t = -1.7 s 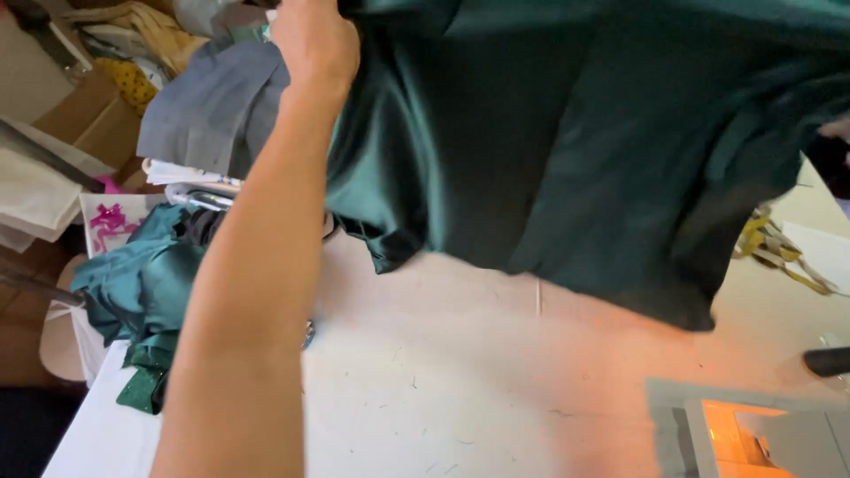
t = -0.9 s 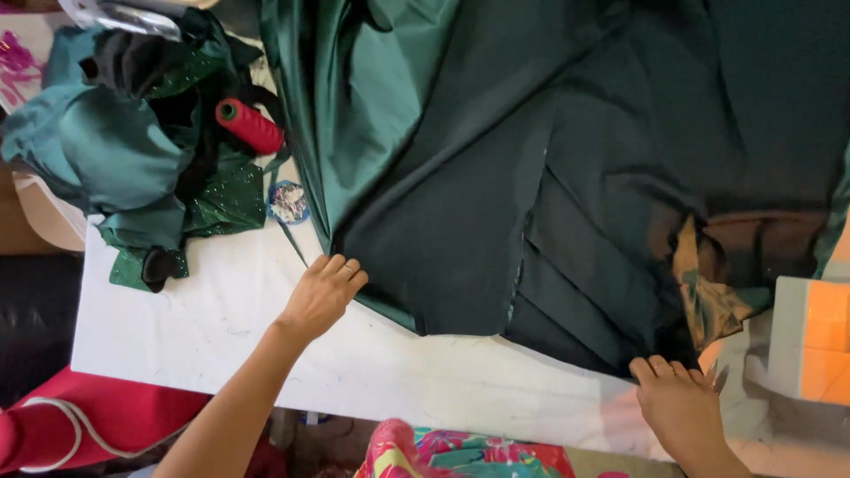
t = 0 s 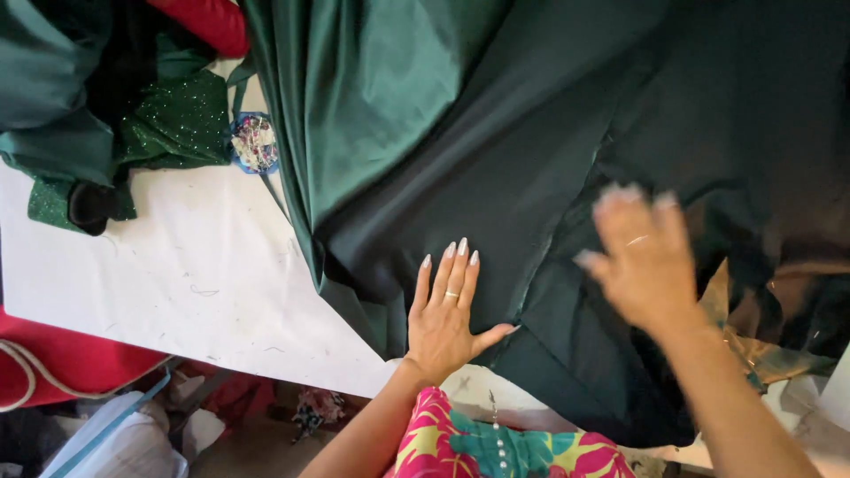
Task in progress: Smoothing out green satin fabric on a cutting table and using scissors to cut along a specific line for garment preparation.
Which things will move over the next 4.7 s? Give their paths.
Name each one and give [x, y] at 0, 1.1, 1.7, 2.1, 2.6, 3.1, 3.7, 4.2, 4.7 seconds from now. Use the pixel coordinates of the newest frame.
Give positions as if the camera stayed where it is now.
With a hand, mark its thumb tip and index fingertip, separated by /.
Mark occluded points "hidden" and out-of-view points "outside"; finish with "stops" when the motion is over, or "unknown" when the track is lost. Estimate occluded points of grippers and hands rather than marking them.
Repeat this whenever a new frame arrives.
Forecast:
small blue thread snips: hidden hidden [746, 423] [746, 421] [745, 457] [670, 411] [612, 346] [606, 328] [608, 322]
left hand: [517, 329]/[475, 255] [508, 337]/[469, 254] [498, 374]/[488, 292] [511, 417]/[520, 389] [560, 245]/[547, 237] [539, 242]/[518, 244] [529, 276]/[505, 280] [537, 265]/[526, 267] [553, 295]/[538, 277]
right hand: [576, 266]/[593, 214] [588, 242]/[593, 202] [745, 434]/[780, 440] [731, 424]/[737, 440] [739, 446]/[732, 465] [666, 437]/[649, 408] [598, 345]/[603, 389] [608, 318]/[583, 366] [609, 316]/[579, 355]

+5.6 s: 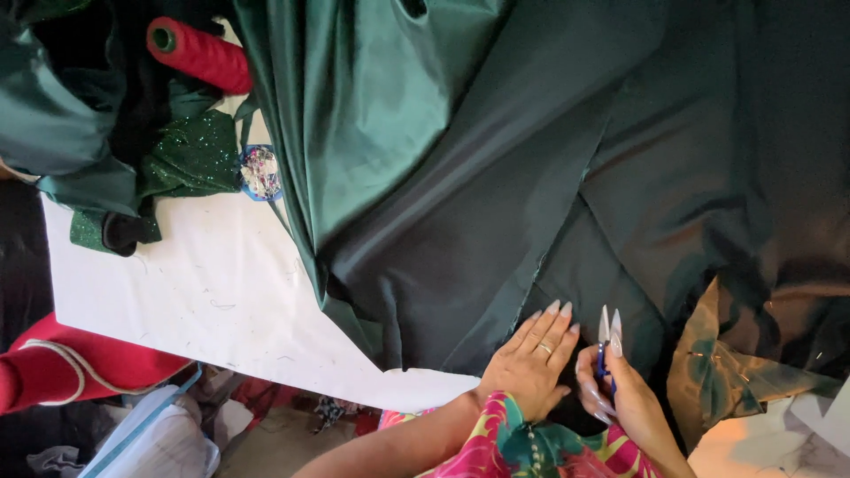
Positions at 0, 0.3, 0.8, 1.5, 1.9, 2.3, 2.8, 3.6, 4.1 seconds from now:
small blue thread snips: [607, 345] [555, 310] [550, 300] [551, 299] [550, 298] [556, 301] [572, 317] [567, 301] [564, 292]
left hand: [570, 390]/[577, 330] [543, 377]/[540, 342] [540, 376]/[527, 351] [539, 376]/[527, 355] [528, 296]/[521, 275] [535, 288]/[534, 270] [541, 293]/[548, 288] [534, 290]/[540, 284] [535, 282]/[541, 282]
right hand: [611, 337]/[577, 371] [565, 297]/[537, 341] [557, 288]/[536, 331] [558, 286]/[537, 330] [561, 286]/[536, 321] [569, 292]/[544, 328] [589, 311]/[570, 356] [568, 280]/[583, 344] [572, 284]/[571, 330]

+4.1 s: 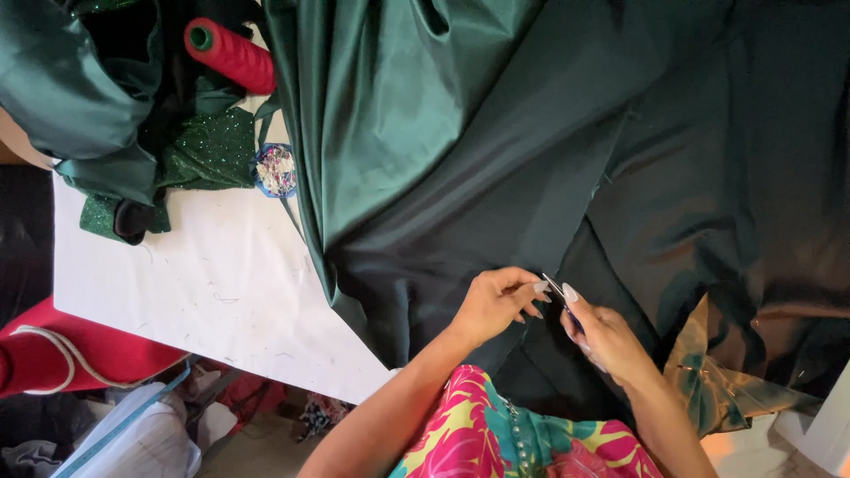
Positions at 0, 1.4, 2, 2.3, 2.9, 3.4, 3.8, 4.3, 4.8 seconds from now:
dark green satin garment: [564, 179] [586, 172] [614, 146] [633, 102] [655, 95] [645, 108] [638, 110] [632, 103] [626, 103]
small blue thread snips: [563, 300] [544, 319] [777, 249] [777, 184] [806, 256] [823, 251] [841, 236] [698, 158] [705, 149]
left hand: [537, 288]/[542, 288] [529, 283]/[528, 293] [518, 75]/outside [459, 7]/outside [426, 80]/[449, 40] [452, 59]/[466, 12] [491, 73]/[498, 59] [669, 169]/[708, 80] [662, 178]/[704, 83]
right hand: [571, 292]/[568, 337] [551, 303]/[544, 350] [733, 250]/[748, 263] [748, 193]/[765, 197] [784, 264]/[793, 283] [793, 256]/[799, 276] [813, 239]/[820, 247] [702, 165]/[709, 157] [708, 159]/[714, 154]

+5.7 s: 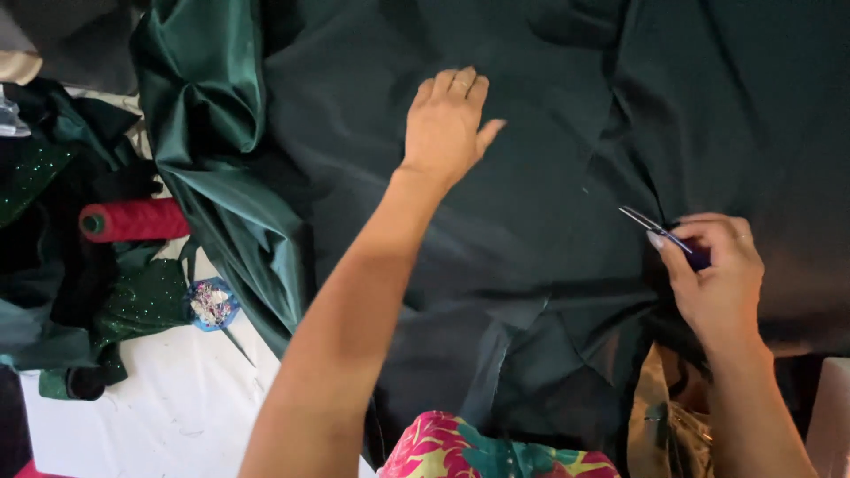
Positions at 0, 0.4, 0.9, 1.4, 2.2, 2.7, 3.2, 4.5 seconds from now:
dark green satin garment: [518, 186] [520, 193] [525, 187] [515, 192] [474, 276] [470, 297] [428, 333] [486, 249]
small blue thread snips: [663, 234] [669, 236] [585, 248] [644, 205] [576, 214] [612, 169] hidden outside
left hand: [498, 121]/[480, 80] [459, 119]/[460, 104] [552, 284]/[542, 202] [550, 294]/[519, 208] [280, 273]/[243, 232] [300, 387]/[301, 403] [250, 390]/[264, 374] outside
right hand: [663, 236]/[680, 235] [662, 244]/[674, 243] [563, 256]/[606, 240] [627, 210]/[662, 215] [552, 215]/[602, 214] [579, 167]/[597, 174] [587, 237]/[582, 230] outside

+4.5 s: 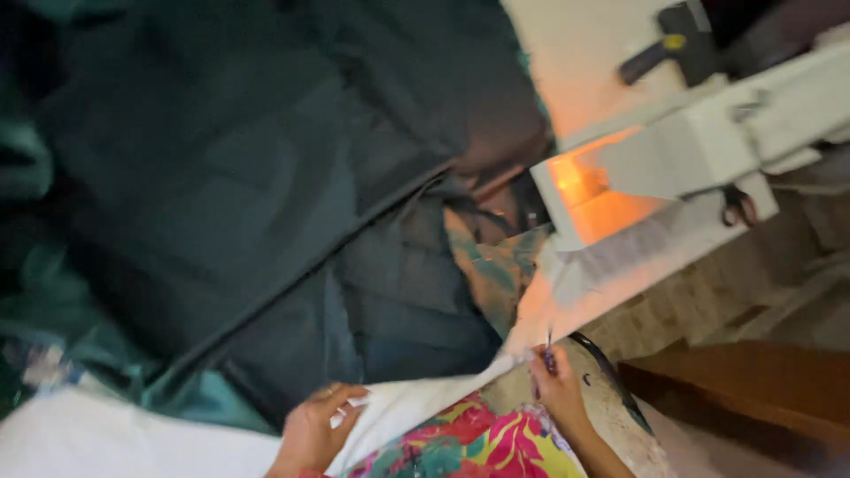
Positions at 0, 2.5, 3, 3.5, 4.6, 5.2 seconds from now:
dark green satin garment: [279, 199] [342, 119] [331, 127] [292, 126] [284, 122] [286, 133]
small blue thread snips: [550, 353] [640, 215] stops
large black-handled scissors: [734, 203] hidden [622, 315] [526, 250] [554, 264] [480, 256]
left hand: [361, 404]/[369, 392] [413, 251]/[413, 240] [438, 243]/[443, 238] [433, 239]/[440, 227] [403, 257]/[407, 245] [394, 243]/[400, 248]

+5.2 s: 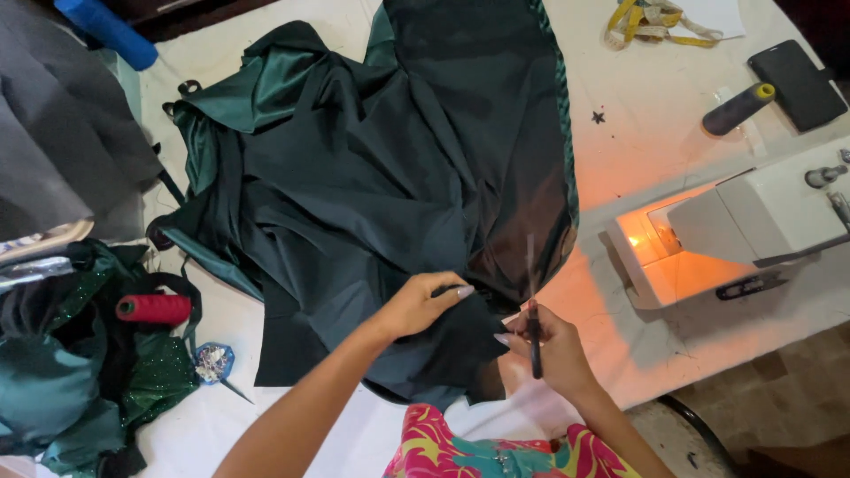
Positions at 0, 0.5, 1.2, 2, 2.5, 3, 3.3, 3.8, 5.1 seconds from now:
dark green satin garment: [392, 199] [385, 199] [382, 204] stops
large black-handled scissors: [533, 312] [574, 318] [549, 376] [549, 375] [543, 369] [550, 373] [536, 363] [542, 365] [530, 361]
left hand: [467, 290]/[472, 295] [491, 322]/[489, 316] [492, 326]/[479, 323] [490, 325]/[482, 321] [490, 329]/[490, 323] [485, 324]/[488, 317] [482, 323]/[489, 316] [478, 318]/[484, 310] [482, 324]/[485, 321]
right hand: [505, 336]/[518, 331] [536, 357]/[549, 347] [542, 417]/[548, 393] [546, 412]/[565, 414] [540, 407]/[543, 393] [549, 410]/[546, 390] [528, 403]/[537, 379] [537, 405]/[543, 386] [528, 398]/[534, 379]

